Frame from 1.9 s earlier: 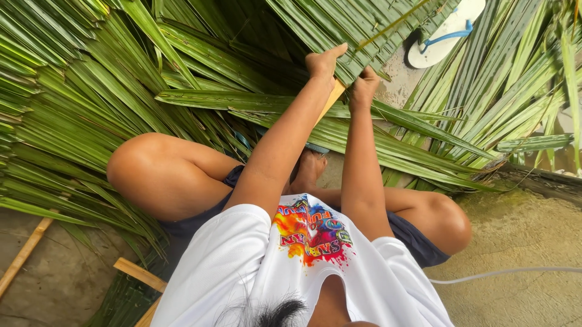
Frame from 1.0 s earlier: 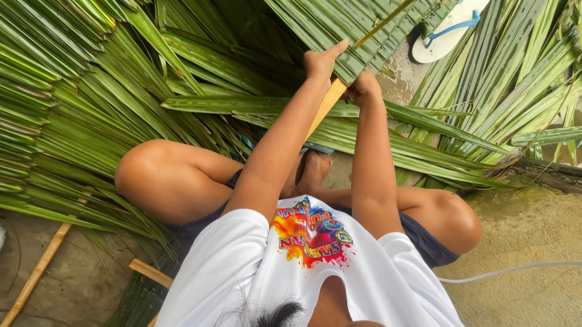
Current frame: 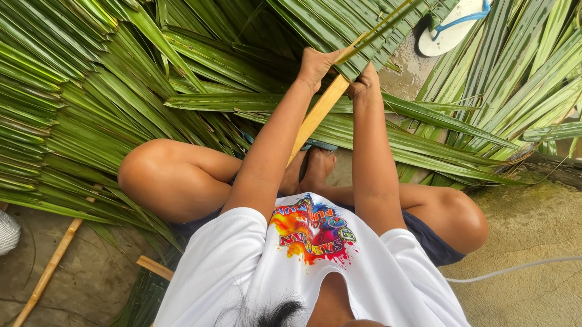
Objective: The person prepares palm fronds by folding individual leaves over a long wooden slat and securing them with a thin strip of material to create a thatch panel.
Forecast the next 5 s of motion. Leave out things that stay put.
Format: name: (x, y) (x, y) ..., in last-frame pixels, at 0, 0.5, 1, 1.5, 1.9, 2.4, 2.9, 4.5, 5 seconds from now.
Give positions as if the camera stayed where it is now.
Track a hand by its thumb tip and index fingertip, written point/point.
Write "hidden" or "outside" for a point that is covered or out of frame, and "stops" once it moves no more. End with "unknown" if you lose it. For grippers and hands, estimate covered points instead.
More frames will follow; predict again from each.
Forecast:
palm thatch panel on wooden slat: (353, 27) (354, 28) (352, 29) (351, 29) (352, 29) (352, 30) (352, 29) (351, 15) (352, 27)
thin green binding strip: (380, 29) (381, 23) (379, 27) (388, 34) (389, 34) (386, 33) (377, 32) (386, 17) (292, 145)
left hand: (353, 54)/(346, 48) (350, 45)/(322, 60) (349, 45)/(319, 59) (350, 48)/(320, 59) (351, 47)/(320, 59) (349, 47)/(317, 61) (349, 46)/(316, 61) (341, 43)/(323, 62) (340, 48)/(324, 60)
right hand: (367, 47)/(372, 60) (371, 46)/(376, 59) (368, 46)/(371, 58) (365, 53)/(368, 64) (366, 53)/(368, 64) (363, 55)/(364, 66) (363, 56)/(363, 67) (343, 59)/(340, 59) (277, 233)/(282, 192)

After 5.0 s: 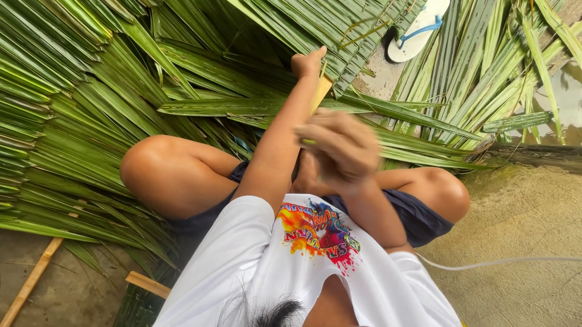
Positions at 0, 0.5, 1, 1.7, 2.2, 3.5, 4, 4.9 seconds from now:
palm thatch panel on wooden slat: (335, 29) (325, 19) (301, 15) (310, 14) (335, 25) (341, 29) (343, 29) (343, 37)
thin green binding strip: (320, 80) (358, 21) (342, 26) (330, 22) (326, 19) (344, 32) (340, 22) (364, 50)
left hand: (325, 48)/(311, 59) (320, 38)/(309, 51) (316, 29)/(302, 44) (312, 28)/(300, 42) (327, 44)/(311, 61) (328, 42)/(314, 61) (330, 44)/(315, 59) (297, 66)/(284, 58)
right hand: (310, 161)/(310, 128) outside (306, 3)/(306, 2) (321, 31)/(322, 13) (323, 67)/(317, 74) (331, 64)/(328, 88) (321, 75)/(321, 100) (375, 84)/(390, 68)

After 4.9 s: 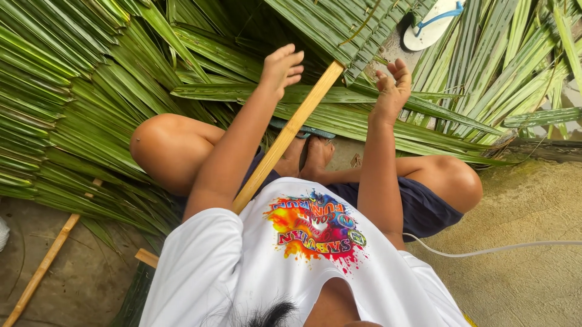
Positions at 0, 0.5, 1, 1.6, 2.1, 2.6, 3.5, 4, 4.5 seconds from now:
palm thatch panel on wooden slat: (350, 25) (347, 14) (354, 4) (309, 37) outside outside outside outside outside
left hand: (302, 55)/(291, 48) (314, 124)/(307, 117) (316, 96)/(307, 90) (295, 71)/(280, 72) (277, 118)/(272, 111) (284, 113)/(279, 109) (223, 54)/(219, 37) (307, 59)/(296, 51) (310, 80)/(300, 67)
right hand: (382, 74)/(397, 58) (361, 90)/(359, 78) (367, 134)/(364, 120) (451, 125)/(447, 112) (362, 60)/(363, 55) (330, 53)/(326, 59) unknown

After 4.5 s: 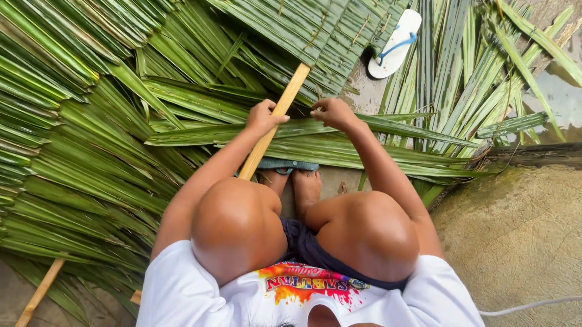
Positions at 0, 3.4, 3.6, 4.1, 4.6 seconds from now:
palm thatch panel on wooden slat: (314, 27) (309, 46) stops
long green palm leaf: hidden (360, 116) (390, 99) (330, 45) (267, 86)
left hand: (286, 119)/(275, 108) (289, 32)/(293, 41) (265, 29)/(273, 27) (250, 48)/(257, 29) (248, 42)/(263, 36)
right hand: (311, 115)/(311, 111) (353, 115)/(356, 117) (421, 92)/(428, 96) (354, 66)/(345, 70) (298, 134)/(301, 134)

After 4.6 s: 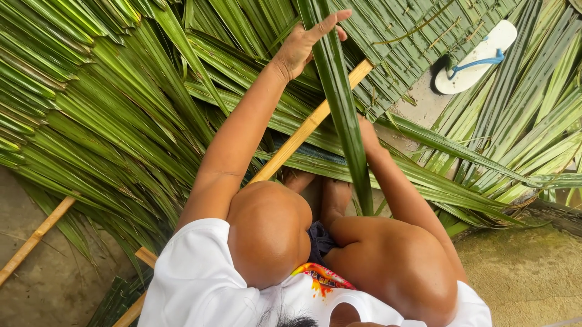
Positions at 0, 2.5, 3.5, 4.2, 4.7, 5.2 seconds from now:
long green palm leaf: (335, 77) (307, 89) (335, 82) (335, 73) (351, 69) (351, 79)
long green palm leaf: hidden (474, 94) (356, 75) (354, 60) (371, 56) (368, 68)
left hand: (331, 22)/(348, 16) (257, 3)/(258, 11) (324, 27)/(311, 38) (329, 36)/(294, 40) (353, 31)/(314, 35) (354, 48)/(323, 55)
right hand: (341, 129)/(344, 129) (563, 176)/(551, 179) (366, 89)/(381, 93) (360, 70)/(362, 70) (378, 75)/(380, 79) (367, 85)/(369, 86)

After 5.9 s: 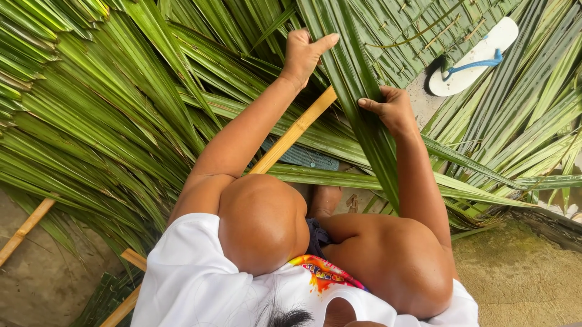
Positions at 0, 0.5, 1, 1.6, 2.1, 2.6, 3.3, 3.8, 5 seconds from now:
palm thatch panel on wooden slat: (391, 25) (391, 25) (391, 25) (391, 25) (391, 25) (391, 25) (407, 42) (421, 57) (388, 44)
long green palm leaf: (362, 77) (359, 77) (353, 73) (362, 75) (364, 75) (365, 73) (358, 57) (350, 71) (355, 76)
left hand: (336, 37)/(303, 48) (325, 60)/(289, 69) (324, 50)/(294, 56) (342, 55)/(323, 59) (348, 61)/(314, 62) (351, 58)/(317, 56) (358, 67)/(330, 66) (342, 71)/(318, 76) (340, 61)/(315, 74)
right hand: (358, 102)/(360, 97) (370, 104)/(379, 101) (360, 91)/(362, 92) (362, 90)/(373, 83) (364, 89)/(371, 87) (367, 84)/(381, 77) (376, 60)/(371, 61) (345, 93)/(357, 80) (351, 95)/(363, 83)

